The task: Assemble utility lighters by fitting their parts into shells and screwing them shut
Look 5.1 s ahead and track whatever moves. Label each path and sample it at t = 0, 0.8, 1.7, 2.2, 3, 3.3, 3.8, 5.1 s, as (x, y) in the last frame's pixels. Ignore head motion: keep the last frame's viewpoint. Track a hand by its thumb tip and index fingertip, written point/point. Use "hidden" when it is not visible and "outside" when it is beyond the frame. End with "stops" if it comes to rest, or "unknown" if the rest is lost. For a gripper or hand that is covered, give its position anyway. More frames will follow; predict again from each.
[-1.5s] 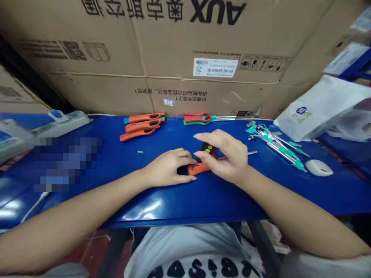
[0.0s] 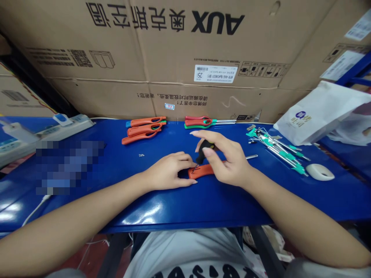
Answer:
black and yellow screwdriver: (203, 151) (204, 150) (204, 151) (202, 150) (201, 155) (203, 153) (203, 153) (250, 120)
left hand: (197, 183)/(198, 170) (197, 183)/(198, 170) (196, 181)/(199, 169) (196, 181)/(198, 169) (195, 180)/(196, 172) (195, 179)/(197, 170) (195, 179)/(194, 173) (179, 172)/(187, 164)
right hand: (207, 150)/(194, 135) (207, 150)/(199, 133) (208, 151)/(195, 131) (205, 152)/(190, 136) (205, 158)/(186, 141) (197, 156)/(192, 142) (198, 158)/(188, 143) (262, 102)/(264, 93)

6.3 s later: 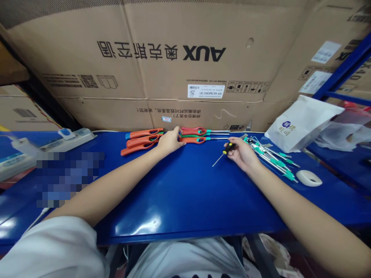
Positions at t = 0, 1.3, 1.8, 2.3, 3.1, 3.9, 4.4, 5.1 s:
black and yellow screwdriver: (226, 151) (237, 149) (241, 149) (242, 151) (244, 154) stops
orange lighter shell half: (137, 148) (144, 145) (148, 148) (161, 149) (154, 145) (187, 173) (193, 167) (192, 183)
orange lighter shell half: (137, 147) (144, 143) (148, 147) (161, 148) (155, 143) (187, 173) (177, 169) (189, 168)
orange lighter shell: (142, 141) (142, 141) (151, 141) (149, 140) (154, 139) (161, 145) stops
left hand: (185, 143)/(182, 134) (140, 150)/(135, 148) (139, 153)/(140, 151) (157, 155)/(157, 153) (154, 151)/(150, 149) (185, 180)/(189, 166) (179, 175)/(185, 159) (184, 176)/(188, 164)
right hand: (229, 141)/(231, 138) (236, 155)/(234, 151) (237, 150)/(239, 147) (216, 156)/(215, 155) (213, 159)/(213, 160) (201, 174)/(197, 174) (208, 159)/(206, 159) (205, 175)/(201, 171)

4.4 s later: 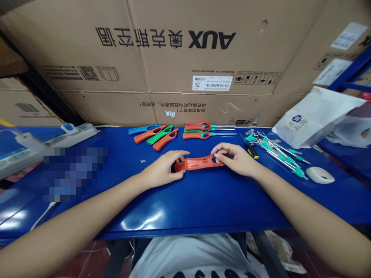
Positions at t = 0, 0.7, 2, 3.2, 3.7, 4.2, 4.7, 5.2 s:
orange lighter shell half: (201, 163) (198, 180) (200, 180) (199, 172) (197, 172) (193, 174) stops
orange lighter shell half: (182, 165) (195, 164) (195, 160) stops
metal lighter nozzle with wires: hidden hidden hidden hidden (269, 145) (239, 142) (218, 160) (213, 169)
orange lighter shell: (165, 141) (165, 141) (147, 142) (152, 142) stops
left hand: (184, 171)/(190, 155) (188, 172)/(193, 160) (175, 157)/(178, 150) (187, 178)/(195, 170) (184, 179)/(192, 170) (181, 180)/(188, 172) (186, 179)/(188, 174) (198, 183)/(198, 155)
right hand: (214, 155)/(212, 155) (211, 171)/(207, 167) (210, 170)/(208, 171) unknown

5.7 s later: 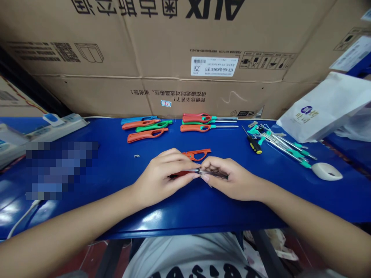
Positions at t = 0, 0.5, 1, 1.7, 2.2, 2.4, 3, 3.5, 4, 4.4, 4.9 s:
orange lighter shell half: (181, 175) hidden hidden (193, 169) stops
metal lighter nozzle with wires: (211, 172) (208, 173) (208, 173) (208, 171) (207, 171) (207, 172) (206, 176) (212, 169) (216, 166) (219, 158) (218, 163)
left hand: (197, 177)/(204, 169) (195, 176)/(201, 173) (193, 175)/(200, 172) (193, 176)/(198, 173) (194, 177)/(197, 175) (194, 178)/(197, 175) (196, 180)/(198, 178) (191, 178)/(196, 171) (188, 175)/(194, 169) (185, 173)/(189, 168) (185, 170)/(190, 167)
right hand: (202, 178)/(204, 179) (203, 178)/(199, 179) (202, 178)/(198, 175) (205, 176)/(204, 174) (206, 174)/(205, 174) (206, 174)/(205, 175) (197, 182)/(213, 183) (206, 175)/(218, 176) (209, 172)/(217, 169) (212, 162)/(221, 162) (212, 168)/(220, 166)

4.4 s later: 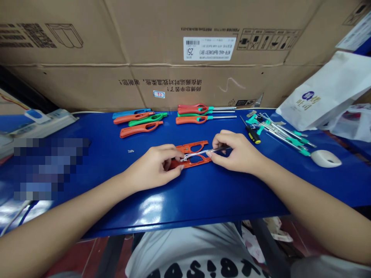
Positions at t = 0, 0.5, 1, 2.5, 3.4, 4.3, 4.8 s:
metal lighter nozzle with wires: (217, 150) (216, 155) (215, 155) (215, 158) (213, 161) (211, 162) (214, 160)
left hand: (182, 167)/(186, 161) (182, 164)/(187, 161) (181, 164)/(183, 161) (181, 160)/(183, 161) stops
right hand: (209, 154)/(219, 154) (210, 161)/(218, 158) (208, 161)/(211, 158) (210, 160)/(205, 160) (207, 165)/(204, 163) (202, 165)/(204, 164) (210, 165)/(204, 163)

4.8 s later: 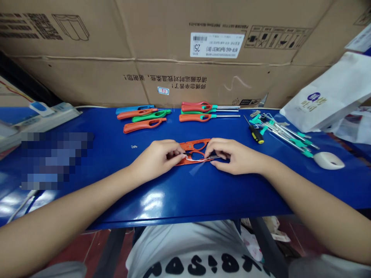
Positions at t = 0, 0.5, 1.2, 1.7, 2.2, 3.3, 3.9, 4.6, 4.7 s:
orange lighter shell half: (190, 159) (192, 162) (193, 167) (192, 166) (193, 167) (197, 165) (194, 161) stops
metal lighter nozzle with wires: (217, 158) (219, 159) (215, 163) (215, 168) (216, 170) (221, 167) (219, 163) (219, 160) (218, 159)
left hand: (186, 157)/(185, 157) (186, 159)/(187, 159) (192, 165)/(196, 163) (189, 171)/(197, 159) (190, 172)/(197, 159) (191, 170)/(202, 166) (185, 170)/(197, 166) (185, 167)/(192, 167) (185, 168)/(192, 168)
right hand: (213, 163)/(207, 161) (209, 161)/(210, 159) (198, 165)/(194, 163) (203, 165)/(195, 165) (206, 167)/(197, 168) (210, 172)/(208, 171) (208, 171)/(202, 172) (206, 174)/(201, 167) (206, 166)/(199, 162)

